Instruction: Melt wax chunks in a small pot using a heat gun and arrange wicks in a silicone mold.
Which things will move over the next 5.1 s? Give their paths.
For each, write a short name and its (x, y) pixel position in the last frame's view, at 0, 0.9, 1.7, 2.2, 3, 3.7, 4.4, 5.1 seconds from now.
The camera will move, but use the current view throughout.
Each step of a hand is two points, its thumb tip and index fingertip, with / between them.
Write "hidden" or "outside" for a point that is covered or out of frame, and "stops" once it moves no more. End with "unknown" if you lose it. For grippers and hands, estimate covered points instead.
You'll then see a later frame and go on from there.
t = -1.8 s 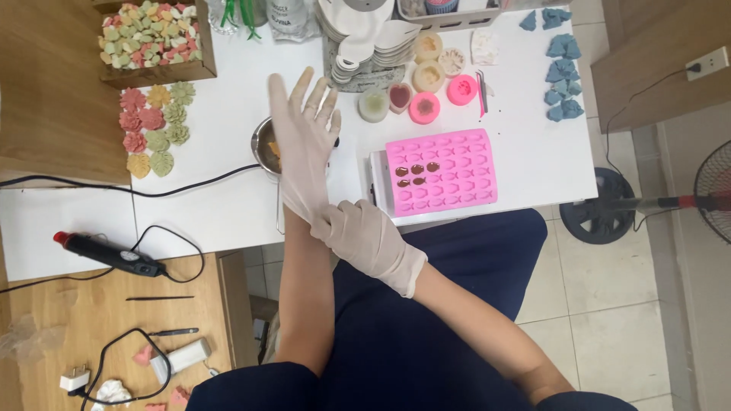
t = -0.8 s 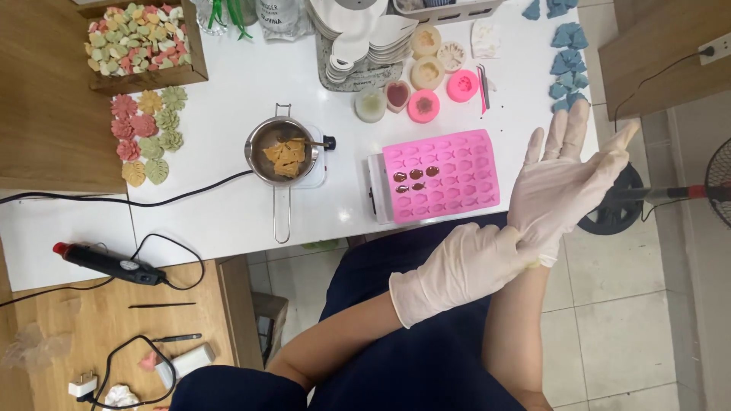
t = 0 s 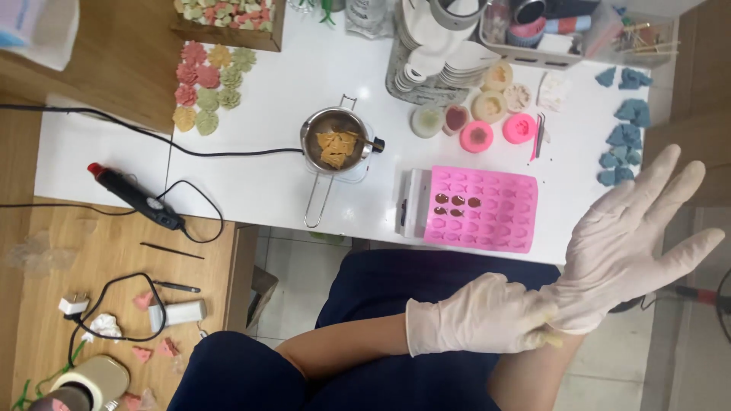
left hand: (549, 334)/(540, 310) (628, 363)/(630, 332) (458, 236)/(466, 243) (394, 203)/(395, 193) (374, 208)/(378, 200) (365, 239)/(373, 226) (353, 236)/(360, 227) (286, 268)/(298, 251)
right hand: (718, 239)/(695, 179) outside (636, 229)/(648, 209) (590, 182)/(597, 164) (616, 134)/(615, 119) (625, 147)/(625, 137) (563, 134)/(559, 126) (445, 129)/(437, 136)

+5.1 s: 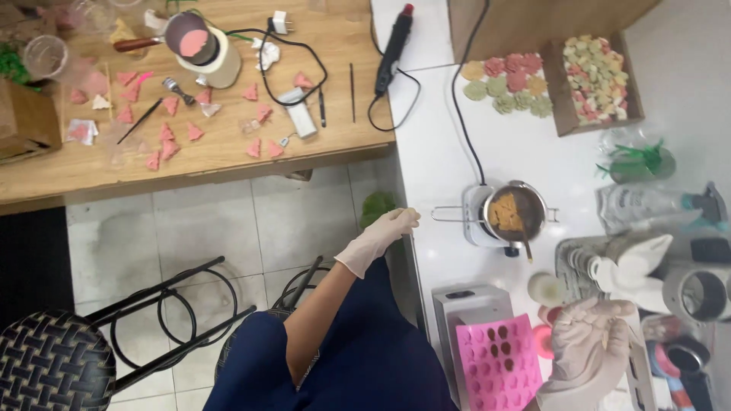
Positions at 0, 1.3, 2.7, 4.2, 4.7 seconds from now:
clear plastic cup of yellow wax chunks: hidden hidden (85, 57) (321, 177) (375, 216)
left hand: (413, 213)/(417, 217) (445, 177)/(450, 182) (215, 160)/(230, 159) (299, 173)/(323, 149) (386, 182)/(404, 204)
right hand: (624, 319)/(627, 314) (657, 370)/(673, 370) (456, 165)/(467, 166) (358, 176)/(370, 165) (425, 212)/(405, 200)

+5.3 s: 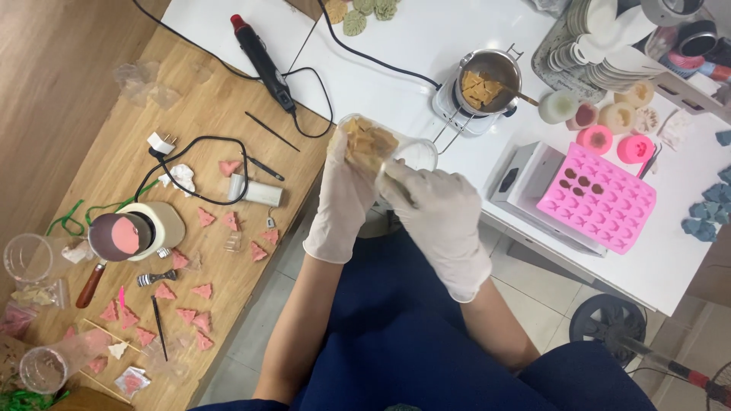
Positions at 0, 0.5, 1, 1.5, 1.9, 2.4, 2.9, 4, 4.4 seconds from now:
clear plastic cup of yellow wax chunks: (383, 152) (378, 162) (374, 185) (366, 184) (363, 175) (312, 185) (228, 234) (134, 397) outside
yellow wax chunk: hidden (399, 169) (482, 125) (472, 82) (482, 89) (482, 89) (482, 89) hidden hidden
left hand: (338, 128)/(364, 123) (335, 141)/(346, 138) (338, 167)/(365, 166) (329, 167)/(357, 162) (318, 152)/(350, 153) (256, 172)/(304, 145) (213, 243)/(244, 211) (187, 369)/(110, 398) outside
right hand: (381, 180)/(395, 173) (402, 174)/(398, 176) (481, 130)/(480, 125) (480, 90)/(476, 77) (520, 60)/(517, 50) (415, 140)/(402, 135) (272, 259)/(230, 180) (192, 388)/(145, 389) (223, 307)/(193, 296)

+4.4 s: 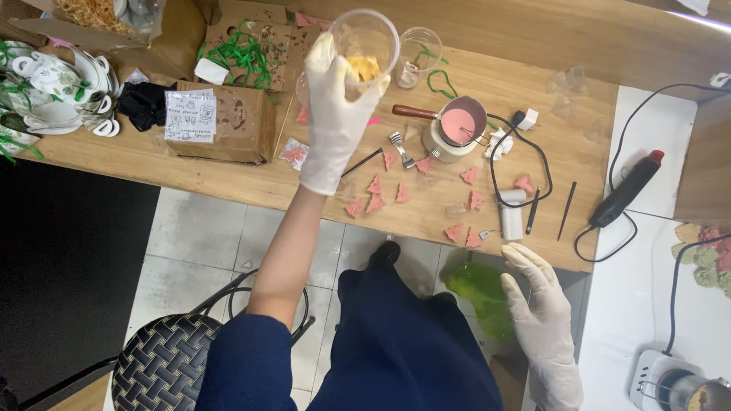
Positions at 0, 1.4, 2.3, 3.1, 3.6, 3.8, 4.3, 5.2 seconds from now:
thin stirring spoon: outside outside outside (695, 406) outside outside outside outside
left hand: (384, 76)/(352, 87) (441, 81)/(433, 52) (643, 399)/(643, 372) outside outside/(692, 380) (663, 400)/(650, 373) (666, 389)/(641, 406) (658, 385)/(634, 402)
right hand: (501, 279)/(507, 250) (542, 297)/(546, 277) outside outside outside outside outside outside

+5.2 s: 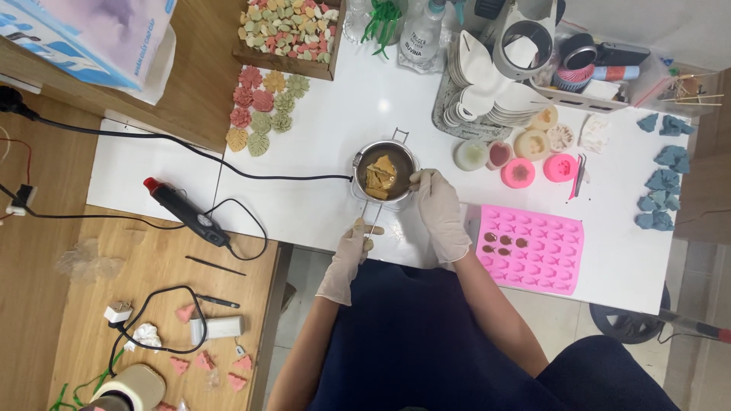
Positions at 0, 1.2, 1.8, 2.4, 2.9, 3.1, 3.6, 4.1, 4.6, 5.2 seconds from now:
thin stirring spoon: (408, 186) (408, 168) (402, 164) (402, 161) (397, 175) (405, 162) (405, 176) (407, 175) (408, 165) (416, 162)
right hand: (424, 172)/(415, 179) (418, 172)/(416, 166) (416, 170)/(412, 161) (410, 166)/(406, 157) (418, 171)/(405, 173) (415, 169)/(410, 158) (425, 170)/(414, 171) (428, 167)/(419, 173) (419, 167)/(415, 160) (428, 161)/(421, 162)

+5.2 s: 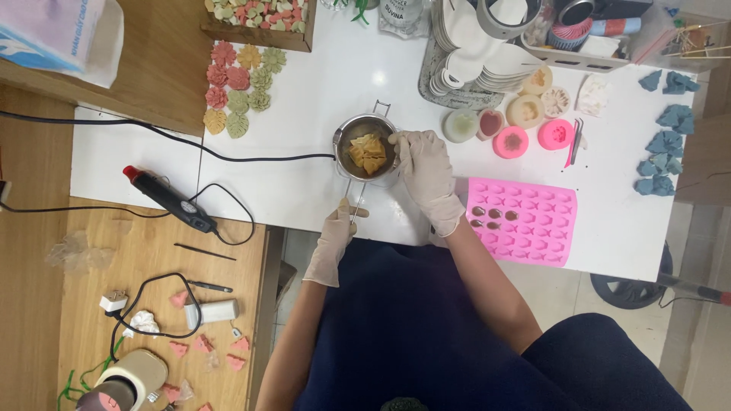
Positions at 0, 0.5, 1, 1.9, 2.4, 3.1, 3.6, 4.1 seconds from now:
thin stirring spoon: (388, 140) (388, 147) (365, 143) (354, 133) (348, 140) (358, 159) (358, 165) (357, 145)
left hand: (342, 200)/(366, 216) (342, 206)/(362, 218) (354, 205)/(337, 194) (314, 173)/(312, 141) (310, 178)/(313, 145) stops
right hand: (400, 139)/(394, 140) (399, 142)/(395, 143) (372, 147)/(370, 139) (363, 136)/(363, 134) (360, 147)/(361, 144) (380, 159)/(367, 158) (379, 164)/(370, 166) (359, 154)/(364, 143)

